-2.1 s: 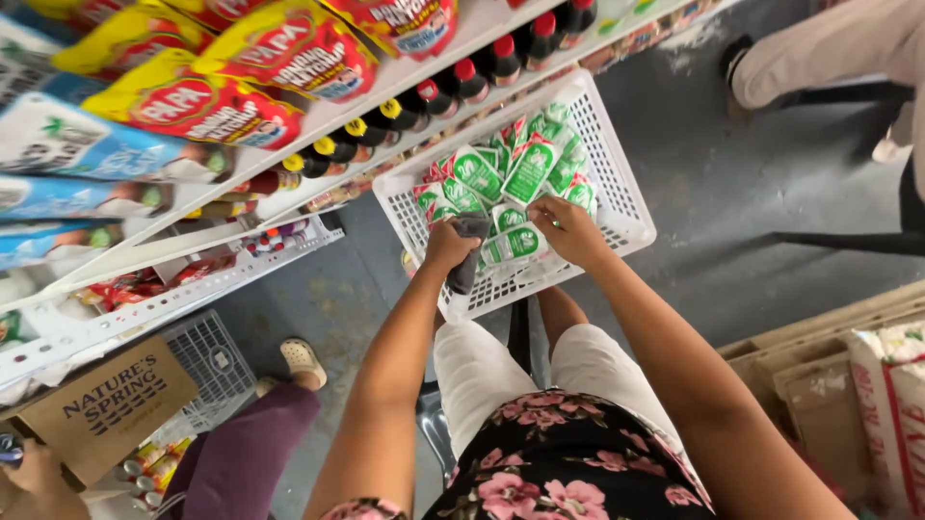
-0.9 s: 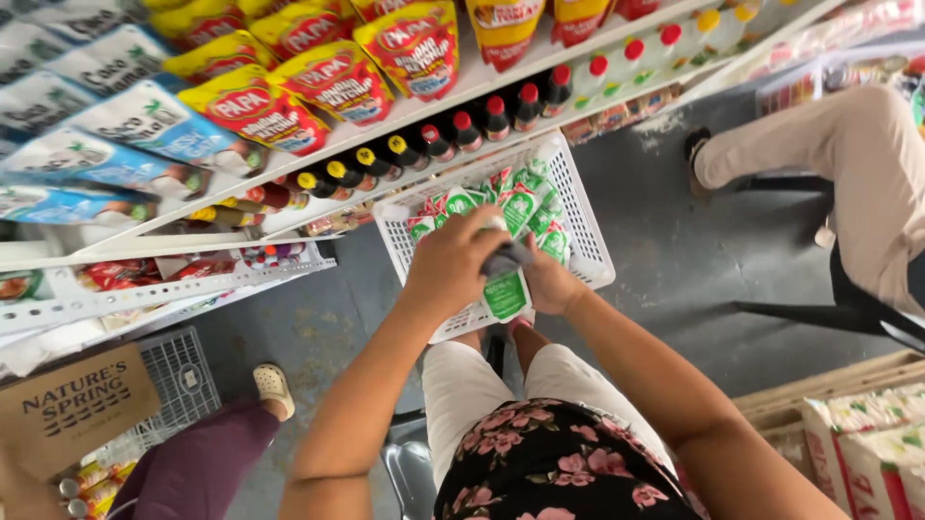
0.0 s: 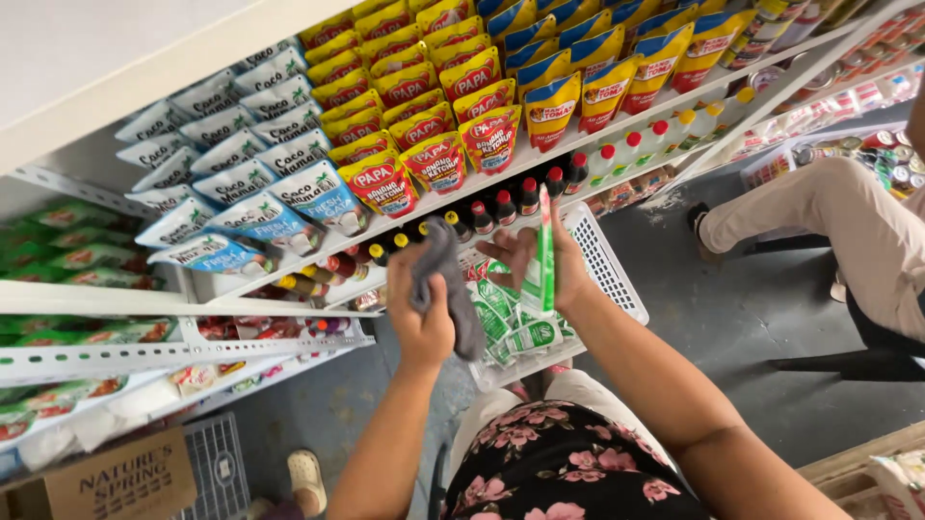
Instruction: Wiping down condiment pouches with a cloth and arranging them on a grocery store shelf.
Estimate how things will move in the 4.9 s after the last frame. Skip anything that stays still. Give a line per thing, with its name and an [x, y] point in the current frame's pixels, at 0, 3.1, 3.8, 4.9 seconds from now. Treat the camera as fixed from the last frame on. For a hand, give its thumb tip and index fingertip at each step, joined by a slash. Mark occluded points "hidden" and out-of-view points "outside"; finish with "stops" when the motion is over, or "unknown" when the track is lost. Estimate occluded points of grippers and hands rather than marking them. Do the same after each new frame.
dark gray cloth: [447, 285] outside [489, 284] [529, 297]
green and white vinegar pouch: [541, 260] outside hidden hidden
left hand: [441, 272]/[433, 249] outside [501, 276]/[491, 257] [536, 292]/[525, 285]
right hand: [553, 204]/[518, 234] [430, 6]/outside [548, 257]/[551, 253] [565, 279]/[564, 280]

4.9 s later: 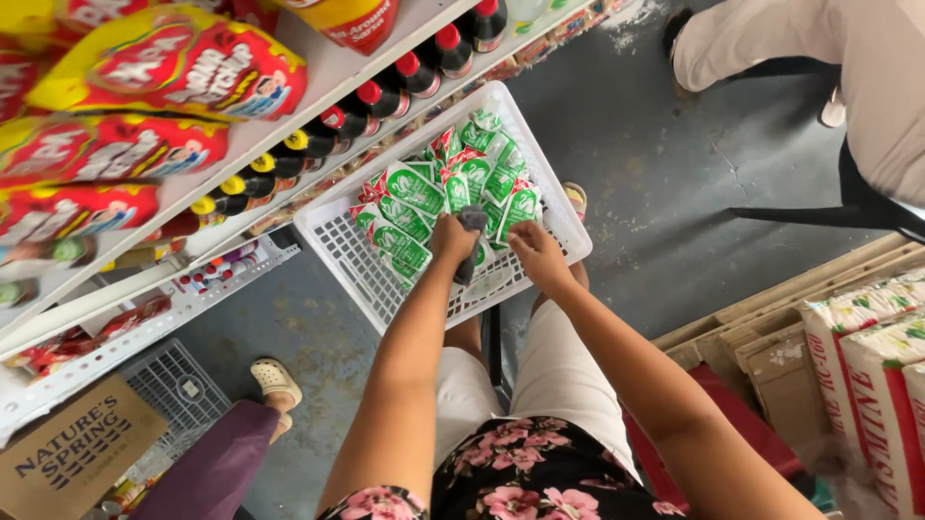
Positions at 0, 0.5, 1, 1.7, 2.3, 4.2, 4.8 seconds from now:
dark gray cloth: [470, 238] [457, 356] [389, 448] [331, 493] outside hidden hidden
green and white vinegar pouch: [478, 253] [464, 262] [445, 340] [455, 407] [452, 418] hidden hidden
left hand: [478, 233]/[463, 221] [476, 365]/[470, 326] [426, 438]/[389, 459] [347, 481]/[317, 501] outside unknown
right hand: [509, 235]/[509, 232] [501, 214]/[469, 211] [448, 314]/[404, 310] [482, 319]/[424, 361] [411, 353]/[362, 385] unknown

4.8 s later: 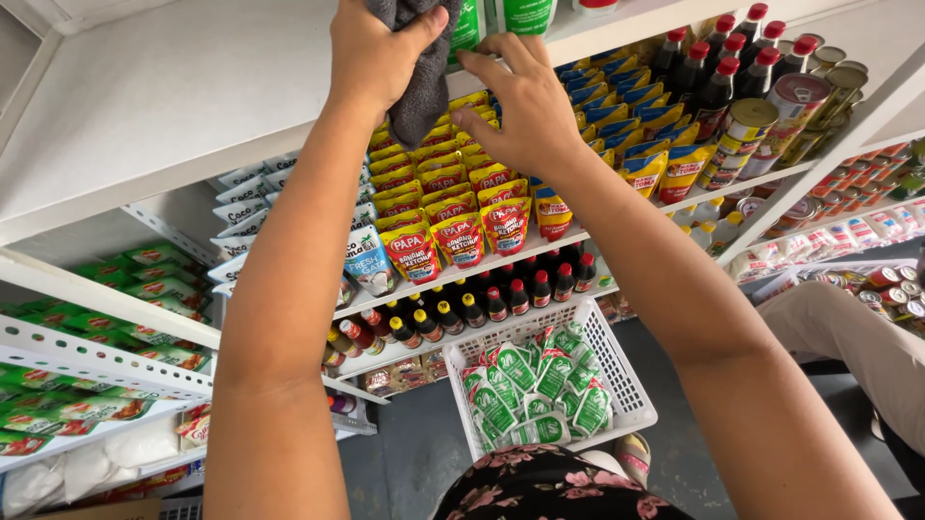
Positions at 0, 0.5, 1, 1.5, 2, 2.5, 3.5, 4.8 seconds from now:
dark gray cloth: [419, 72] [484, 246] [523, 351] [515, 365] [510, 366] [547, 345] [558, 339] [488, 269]
green and white vinegar pouch: [538, 430] [538, 430] [538, 430] [544, 418] [545, 372] [557, 326] [539, 301] [527, 294]
right hand: [458, 116]/[463, 54] [523, 150]/[533, 107] [567, 364]/[571, 356] [554, 417]/[568, 415] [545, 376]/[545, 375] [568, 309]/[565, 321] [600, 301]/[544, 321] [550, 247]/[523, 248]

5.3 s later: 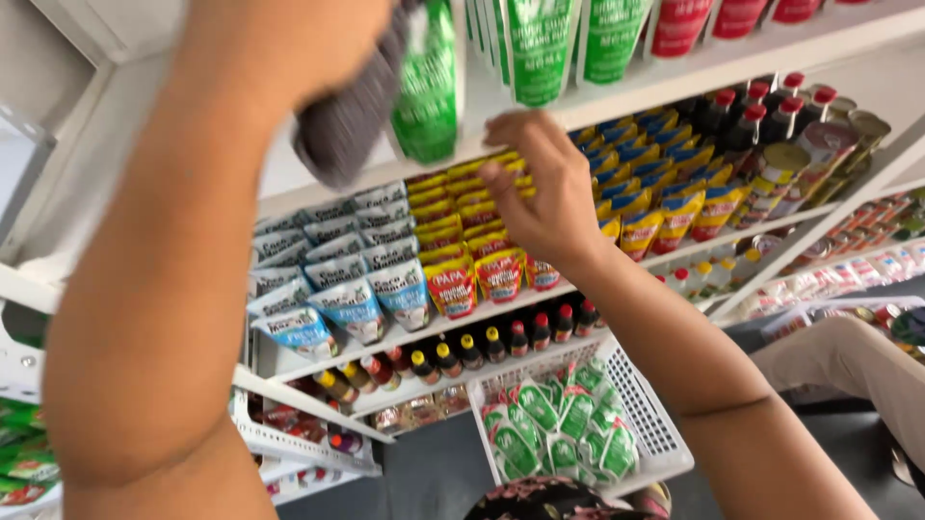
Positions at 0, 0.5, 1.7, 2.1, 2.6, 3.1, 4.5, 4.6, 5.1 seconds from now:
dark gray cloth: [407, 24] outside outside outside outside hidden [537, 400] [536, 402] [509, 405]
green and white vinegar pouch: [487, 114] outside outside outside outside outside hidden hidden hidden
green and white vinegar pouch: hidden hidden hidden hidden hidden hidden [595, 408] [596, 408] [531, 374]
right hand: [483, 162]/[491, 143] [403, 76]/[416, 33] [402, 78]/[424, 43] [401, 78]/[424, 43] [401, 76]/[427, 34] [418, 114]/[433, 88] [587, 400]/[582, 392] [587, 398]/[583, 387] [548, 407]/[539, 382]

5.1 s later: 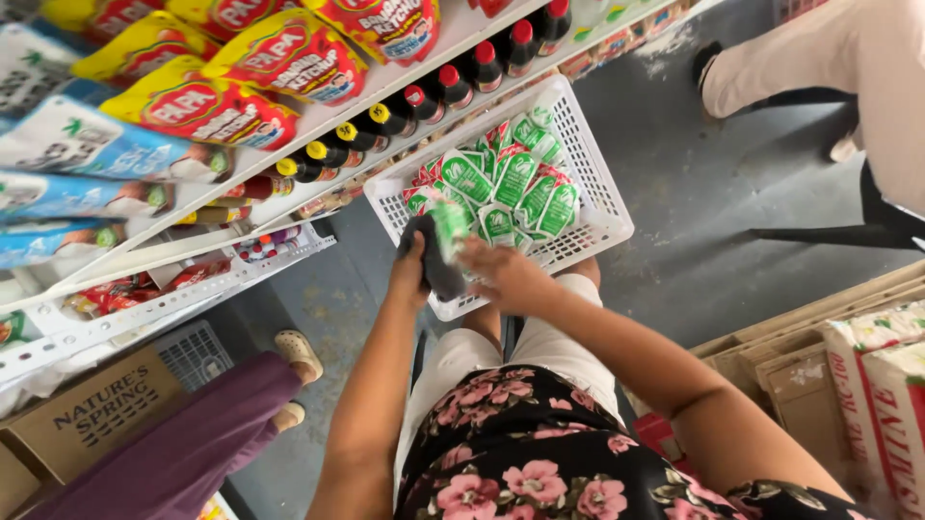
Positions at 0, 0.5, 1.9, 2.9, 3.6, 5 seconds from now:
dark gray cloth: [434, 260] [429, 315] [493, 379] [369, 364] outside hidden
green and white vinegar pouch: [452, 231] [405, 273] [472, 291] [465, 348] [465, 314] hidden
left hand: [419, 234]/[431, 230] [393, 255]/[417, 234] [466, 397]/[486, 372] [394, 381]/[360, 350] outside/[354, 505] unknown
right hand: [473, 289]/[459, 257] [461, 350]/[437, 330] [551, 289]/[441, 265] [497, 296]/[380, 287] [446, 334]/[541, 212] unknown

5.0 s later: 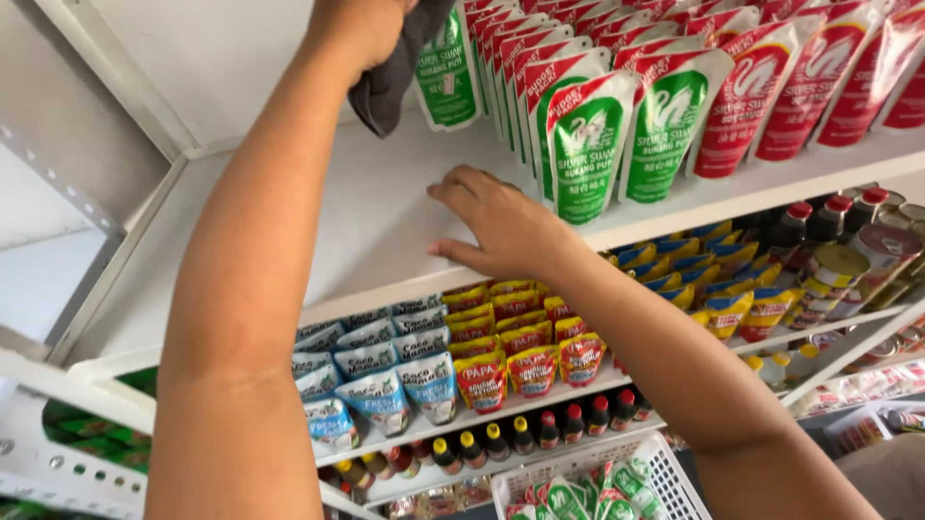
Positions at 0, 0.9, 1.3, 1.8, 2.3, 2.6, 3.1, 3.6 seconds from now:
dark gray cloth: [393, 69] [416, 51] [426, 55] [432, 58] [432, 62] [407, 30] [466, 218] [540, 457]
left hand: outside [426, 17]/[412, 2] [433, 23]/[422, 6] [436, 25]/[427, 12] [437, 23]/[425, 12] outside unknown
right hand: [429, 251]/[431, 191] [433, 254]/[447, 198] [434, 257]/[448, 201] [433, 256]/[447, 200] [434, 256]/[448, 201] [432, 258]/[447, 198] [431, 261]/[445, 221] [573, 462]/[571, 447]

